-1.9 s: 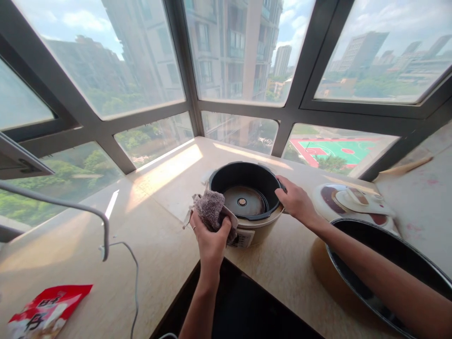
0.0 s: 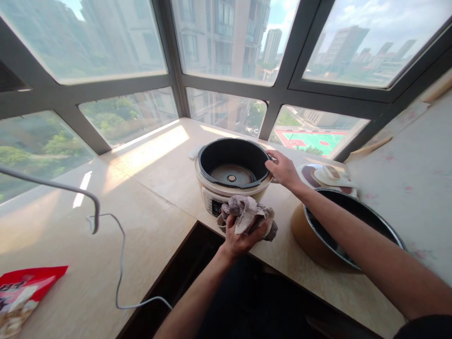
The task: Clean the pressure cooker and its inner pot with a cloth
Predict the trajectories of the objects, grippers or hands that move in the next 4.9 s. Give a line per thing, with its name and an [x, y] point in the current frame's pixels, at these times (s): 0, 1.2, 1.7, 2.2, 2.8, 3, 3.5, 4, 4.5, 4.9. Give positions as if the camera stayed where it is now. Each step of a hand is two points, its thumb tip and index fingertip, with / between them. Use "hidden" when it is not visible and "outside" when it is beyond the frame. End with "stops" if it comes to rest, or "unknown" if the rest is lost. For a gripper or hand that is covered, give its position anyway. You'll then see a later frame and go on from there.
gray-purple cloth: [247, 216] hidden hidden [221, 214] [276, 208] [274, 207] [248, 235] [235, 230] [268, 219] [301, 251]
cream and gold pressure cooker body: [233, 179] [235, 175] [226, 171] [234, 171] [245, 177] [246, 176] [249, 177] [271, 177] stops
right hand: [267, 163]/[262, 153] [268, 163]/[265, 153] [268, 163]/[266, 153] [270, 162]/[265, 153] [268, 161]/[266, 153] [268, 161]/[266, 152] [268, 160]/[266, 153] [293, 150]/[281, 150] [287, 258]/[291, 233] [295, 256]/[281, 225]

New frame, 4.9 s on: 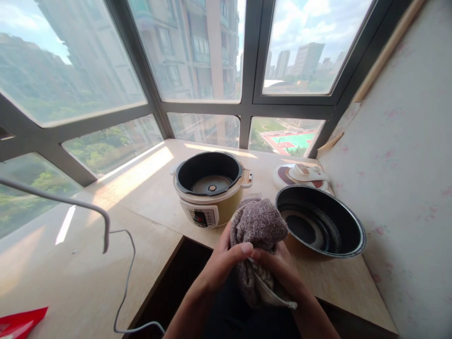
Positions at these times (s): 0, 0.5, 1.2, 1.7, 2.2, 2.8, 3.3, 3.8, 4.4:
gray-purple cloth: [258, 245] [251, 252] [250, 240] [234, 213] [245, 198] [210, 229] [236, 208] [229, 224] [242, 202]
cream and gold pressure cooker body: [210, 189] [210, 189] [214, 185] [206, 188] [206, 191] [200, 191] [197, 192] [199, 194] [201, 193]
left hand: [250, 242]/[251, 212] [246, 193]/[233, 168] [236, 190]/[228, 187] [212, 206]/[213, 196] [199, 211]/[197, 204] [192, 213]/[189, 196] [201, 195]/[170, 194] [197, 204]/[160, 194] [168, 200]/[154, 180]
right hand: [250, 250]/[247, 225] [249, 238]/[249, 225] [253, 231]/[257, 220] [234, 209]/[240, 192] [244, 187]/[244, 184] [216, 227]/[218, 211] [236, 198]/[238, 188] [227, 218]/[236, 201] [243, 190]/[242, 188]

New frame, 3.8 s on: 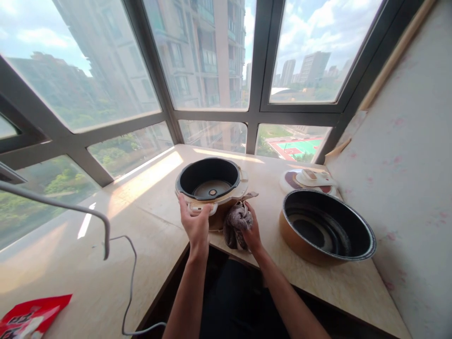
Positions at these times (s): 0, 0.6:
gray-purple cloth: [237, 224] [250, 203]
left hand: [208, 203]/[175, 193] [182, 199]/[168, 181]
right hand: [236, 218]/[244, 203] [251, 193]/[250, 191]

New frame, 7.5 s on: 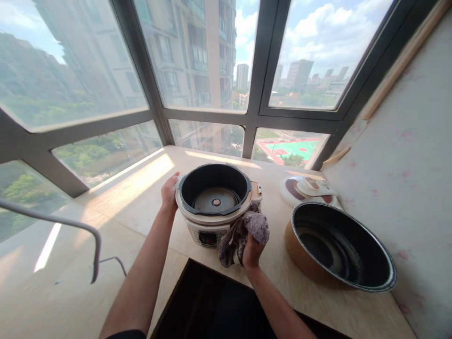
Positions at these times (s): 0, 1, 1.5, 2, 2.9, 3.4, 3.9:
gray-purple cloth: [244, 236] [202, 241] [186, 267] [232, 250] [197, 234] [174, 259] [235, 259]
right hand: [250, 226]/[252, 220] [198, 252]/[189, 231] [187, 267]/[183, 265] [246, 244]/[233, 225] [208, 233]/[193, 224] [180, 255]/[173, 258] [243, 251]/[233, 238]

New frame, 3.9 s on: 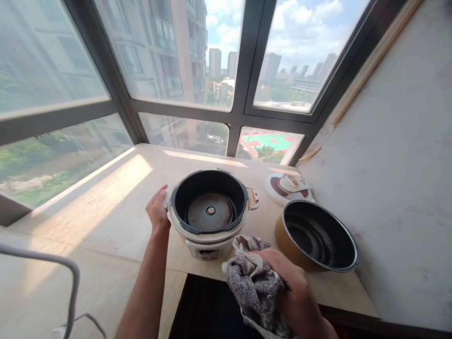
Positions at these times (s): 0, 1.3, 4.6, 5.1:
gray-purple cloth: [254, 284] [376, 316] [350, 267] [350, 267]
copper and black inner pot: [316, 237] [316, 237] [217, 187] [209, 191]
left hand: [166, 192]/[167, 187] [293, 278]/[292, 274] unknown
right hand: [259, 273]/[249, 262] [397, 299]/[381, 287] [259, 179]/[246, 166] [244, 185]/[237, 173]

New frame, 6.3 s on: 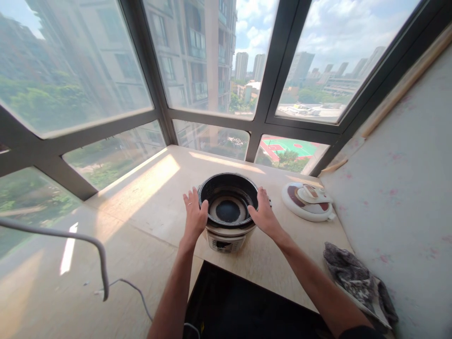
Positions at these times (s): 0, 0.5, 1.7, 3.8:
left hand: [206, 200]/[194, 187] [204, 192]/[202, 184] [195, 186]/[197, 184] [193, 206]/[184, 196]
right hand: [250, 206]/[258, 185] [253, 200]/[253, 189] [257, 210]/[261, 192] [262, 207]/[251, 205]

